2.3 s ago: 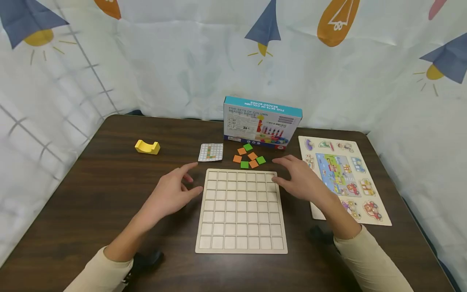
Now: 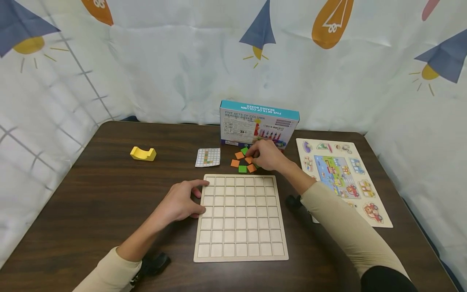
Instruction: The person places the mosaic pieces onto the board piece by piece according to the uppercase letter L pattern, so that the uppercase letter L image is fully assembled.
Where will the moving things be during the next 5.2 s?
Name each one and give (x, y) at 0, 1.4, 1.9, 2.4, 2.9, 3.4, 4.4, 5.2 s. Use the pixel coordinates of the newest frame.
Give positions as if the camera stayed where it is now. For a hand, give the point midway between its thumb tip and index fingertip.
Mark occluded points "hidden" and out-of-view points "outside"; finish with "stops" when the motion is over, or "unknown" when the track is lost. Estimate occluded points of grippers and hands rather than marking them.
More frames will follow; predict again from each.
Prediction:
orange square tile: (249, 160) (247, 158) (244, 165) (237, 178) (232, 188) stops
right hand: (242, 159) (240, 159) (237, 167) (231, 180) (226, 191) (223, 193) (223, 193) (233, 179)

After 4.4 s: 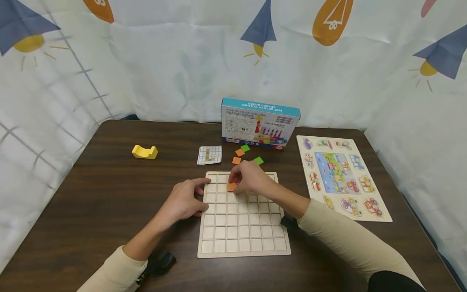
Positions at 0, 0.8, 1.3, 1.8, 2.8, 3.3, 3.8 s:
right hand: (225, 190) (235, 176) (244, 163) (250, 161) stops

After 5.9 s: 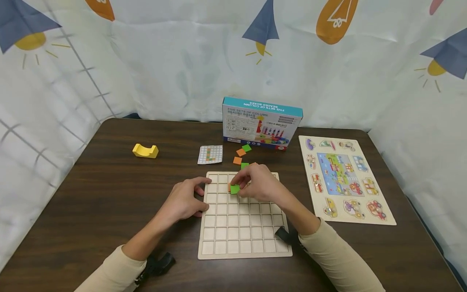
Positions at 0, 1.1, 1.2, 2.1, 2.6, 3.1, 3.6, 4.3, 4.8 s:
right hand: (228, 192) (227, 201) (227, 201) (237, 184) (250, 167) (249, 166) (247, 167) (248, 165) (248, 164)

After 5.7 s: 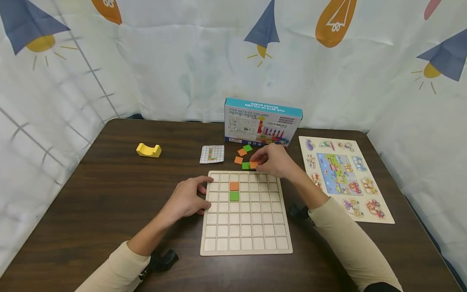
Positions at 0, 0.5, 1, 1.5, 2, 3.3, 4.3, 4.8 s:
orange square tile: (254, 165) (250, 171) (245, 180) (240, 189) (237, 196) (235, 206) stops
right hand: (247, 166) (244, 173) (238, 183) (232, 192) (231, 201) (228, 210) (228, 209) (239, 192)

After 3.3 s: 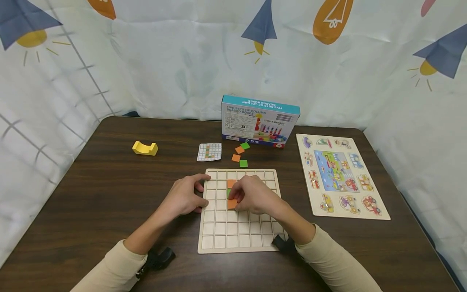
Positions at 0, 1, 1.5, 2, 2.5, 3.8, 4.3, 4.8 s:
right hand: (225, 208) (225, 207) (237, 190) (241, 171) (237, 165) stops

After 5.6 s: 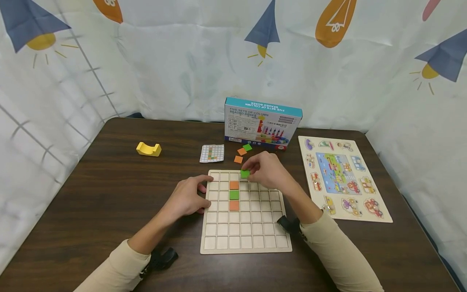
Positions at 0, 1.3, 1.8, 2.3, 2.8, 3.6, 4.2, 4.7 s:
green square tile: (245, 174) (241, 197) (238, 205) (236, 213) (234, 215) stops
right hand: (239, 177) (234, 201) (232, 209) (229, 217) (228, 220) (228, 221) (230, 205) (236, 176)

